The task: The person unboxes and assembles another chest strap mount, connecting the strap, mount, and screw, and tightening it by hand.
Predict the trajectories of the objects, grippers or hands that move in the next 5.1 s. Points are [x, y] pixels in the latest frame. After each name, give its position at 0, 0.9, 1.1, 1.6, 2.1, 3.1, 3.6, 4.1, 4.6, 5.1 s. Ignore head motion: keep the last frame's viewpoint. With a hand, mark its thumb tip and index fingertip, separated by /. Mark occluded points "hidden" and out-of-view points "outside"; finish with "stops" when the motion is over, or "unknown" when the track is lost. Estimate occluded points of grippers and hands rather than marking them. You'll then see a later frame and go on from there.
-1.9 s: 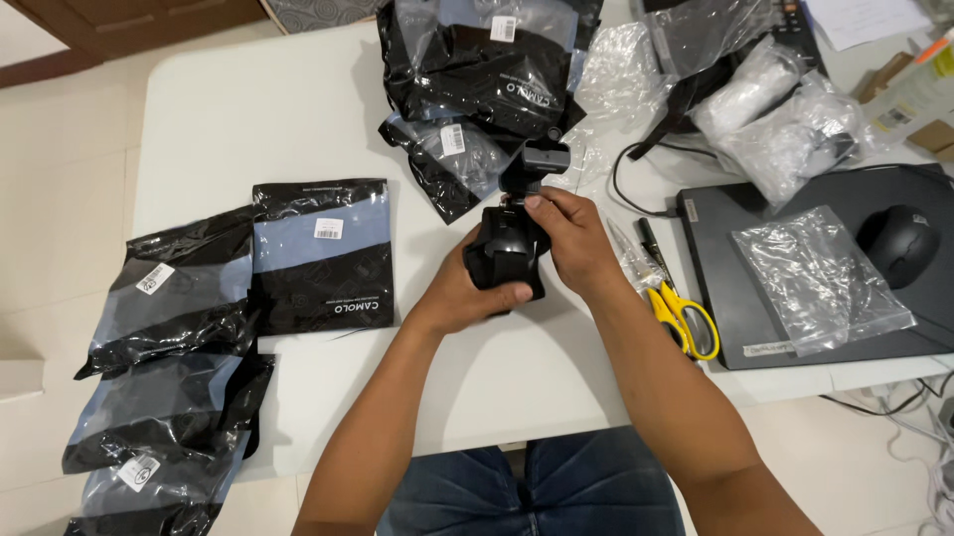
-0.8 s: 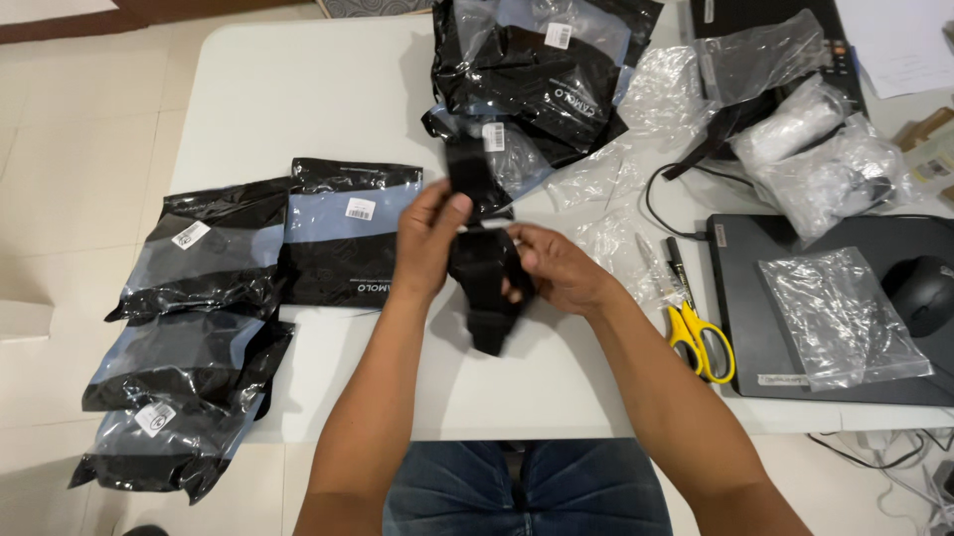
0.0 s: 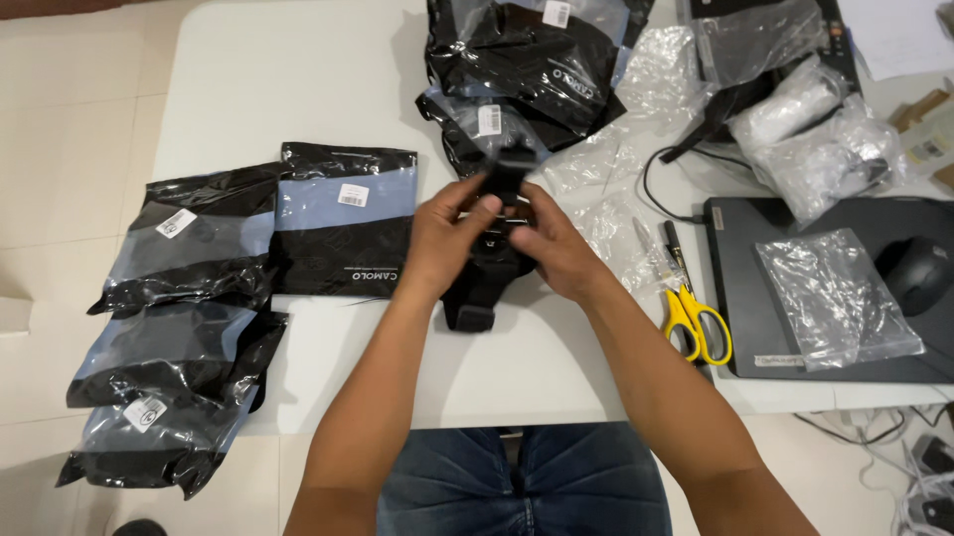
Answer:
black strap mount with phone clamp: [493, 250] [531, 244] [522, 244] [519, 269] [521, 271] [531, 273] [532, 276] [532, 273] [520, 277] [524, 281]
left hand: [503, 200]/[495, 174] [518, 262]/[512, 220] [505, 245]/[494, 205] [500, 242]/[497, 230] [511, 261]/[504, 241] [498, 249]/[503, 218] [504, 256]/[509, 224] [504, 256]/[526, 214] [486, 259]/[514, 206] [518, 262]/[523, 218]
right hand: [507, 233]/[500, 183] [538, 195]/[540, 165] [532, 206]/[534, 186] [566, 193]/[591, 164] [523, 240]/[526, 235] [525, 245]/[514, 219] [521, 245]/[513, 226] [520, 248]/[516, 226] [531, 267]/[513, 218] [530, 236]/[524, 229]

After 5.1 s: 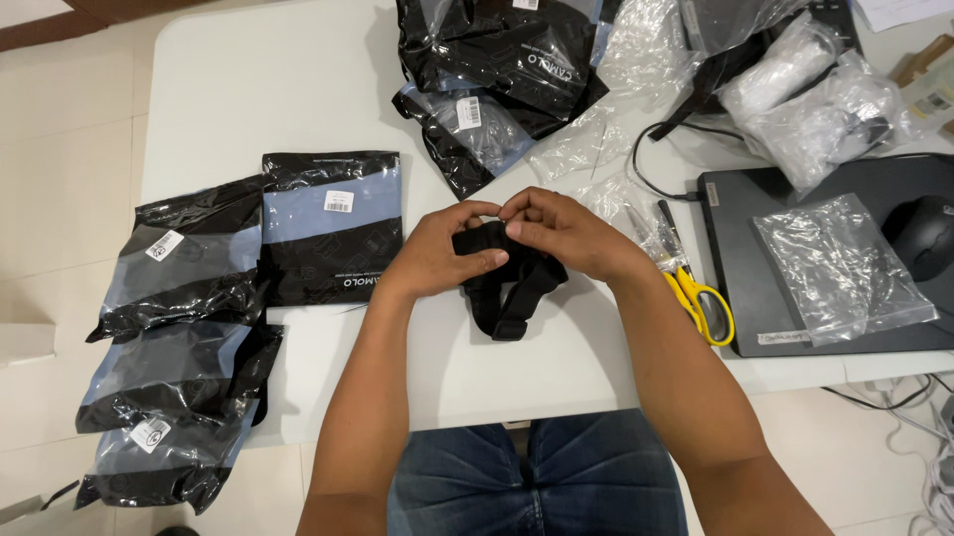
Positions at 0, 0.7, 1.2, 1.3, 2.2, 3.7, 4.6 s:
black strap mount with phone clamp: [508, 274] [510, 282] [515, 282] [519, 282] [507, 275] [504, 269] [505, 247]
left hand: [499, 256]/[502, 210] [509, 284]/[515, 238] [515, 293]/[522, 245] [518, 294]/[525, 247] [514, 286]/[523, 233] [506, 267]/[514, 216] [483, 257]/[494, 182]
right hand: [511, 228]/[505, 220] [515, 276]/[507, 244] [539, 273]/[552, 278] [542, 274]/[554, 281] [534, 265]/[526, 264] [496, 263]/[491, 201] [497, 263]/[497, 201]

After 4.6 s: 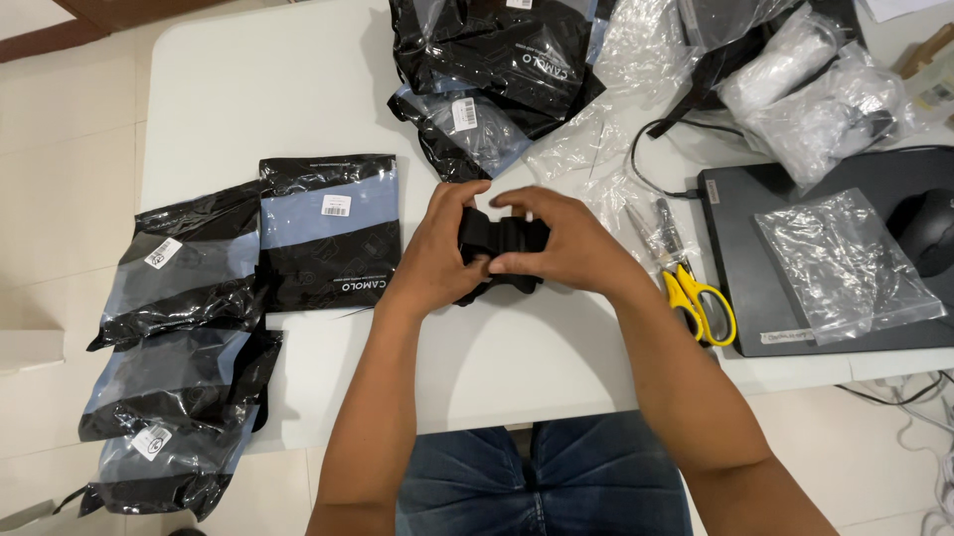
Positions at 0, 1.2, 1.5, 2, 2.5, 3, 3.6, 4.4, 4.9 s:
black strap mount with phone clamp: [501, 250] [502, 247] [505, 254] [486, 266] [515, 252] [453, 193] [479, 134] [488, 224] [493, 236]
left hand: [478, 261]/[488, 185] [450, 252]/[456, 201] [492, 269]/[491, 191] [456, 218]/[451, 210] [439, 220]/[441, 176] [482, 156]/[482, 147] [486, 81]/[495, 81] [498, 200]/[497, 182] [490, 211]/[499, 186]
right hand: [492, 267]/[492, 204] [547, 214]/[527, 168] [520, 234]/[498, 187] [525, 292]/[526, 241] [586, 189]/[573, 170] [459, 138]/[461, 13] [536, 194]/[483, 204] [493, 202]/[488, 202] [519, 219]/[537, 235]

